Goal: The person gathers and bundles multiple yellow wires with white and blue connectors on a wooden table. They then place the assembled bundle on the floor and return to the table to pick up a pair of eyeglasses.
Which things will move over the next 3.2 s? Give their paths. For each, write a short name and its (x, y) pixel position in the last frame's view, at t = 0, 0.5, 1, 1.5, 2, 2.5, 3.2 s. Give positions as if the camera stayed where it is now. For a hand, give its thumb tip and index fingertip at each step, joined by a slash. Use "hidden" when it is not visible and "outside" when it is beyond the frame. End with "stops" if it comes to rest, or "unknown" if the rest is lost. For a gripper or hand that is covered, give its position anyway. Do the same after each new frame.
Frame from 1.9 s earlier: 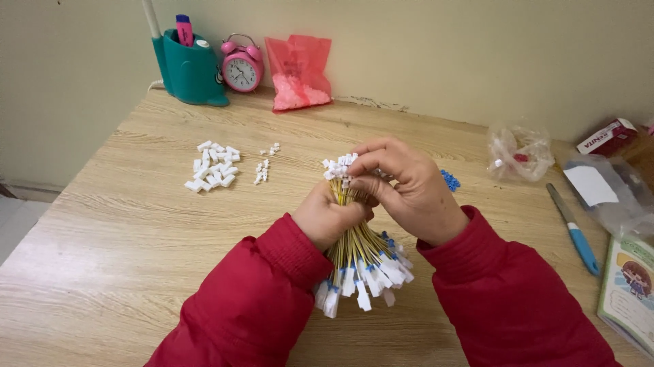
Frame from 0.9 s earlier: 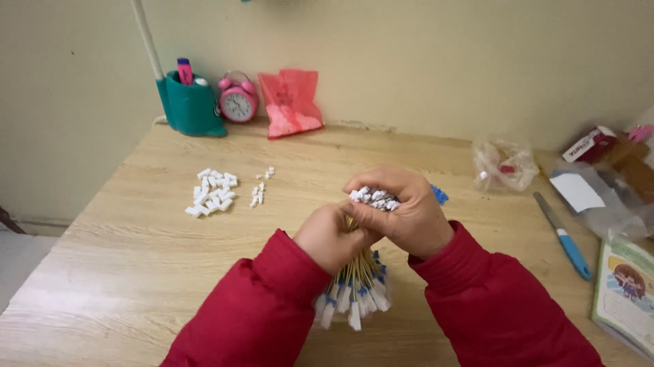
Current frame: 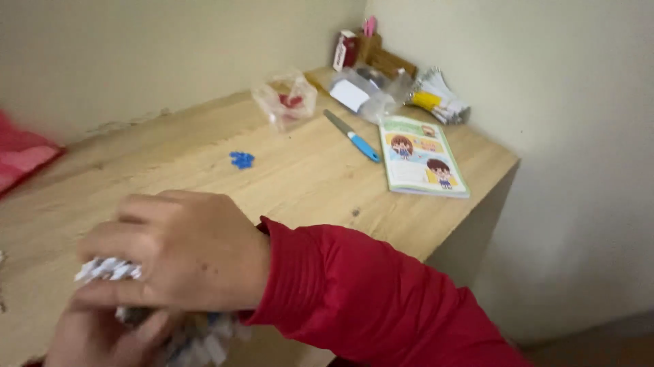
bundle of yellow wires with white and blue connectors: (158, 311) (165, 247) (108, 273) (93, 285) (46, 308) (96, 311) (277, 345)
left hand: (174, 311)/(141, 263) (120, 216)/(166, 207) (34, 267)/(119, 206) outside/(56, 210) outside (60, 278)/(100, 233) (296, 333)/(308, 312)
right hand: (83, 293)/(86, 262) (269, 194)/(255, 163) (156, 249)/(159, 163) (94, 324)/(78, 220) (212, 264)/(226, 195) (196, 314)/(171, 236) outside/(307, 258)

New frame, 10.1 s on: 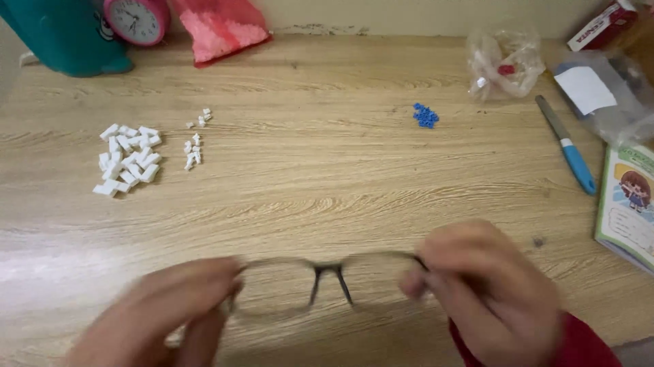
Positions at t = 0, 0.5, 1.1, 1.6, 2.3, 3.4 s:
black-framed eyeglasses: (329, 279) (303, 221) (307, 199) (309, 199) (309, 201) (299, 221)
clear plastic bag with red item inside: (505, 64) (505, 64) (505, 64) (505, 64) (489, 33) (473, 69)
left hand: (239, 287)/(249, 271) (266, 208)/(270, 203) (277, 195)/(280, 186) (279, 196)/(282, 186) (289, 191)/(295, 178) (158, 215)/(63, 158)
right hand: (423, 276)/(438, 279) (395, 199)/(391, 184) (404, 104)/(435, 87) (451, 56)/(458, 35) (456, 48)/(470, 37) (502, 253)/(520, 189)

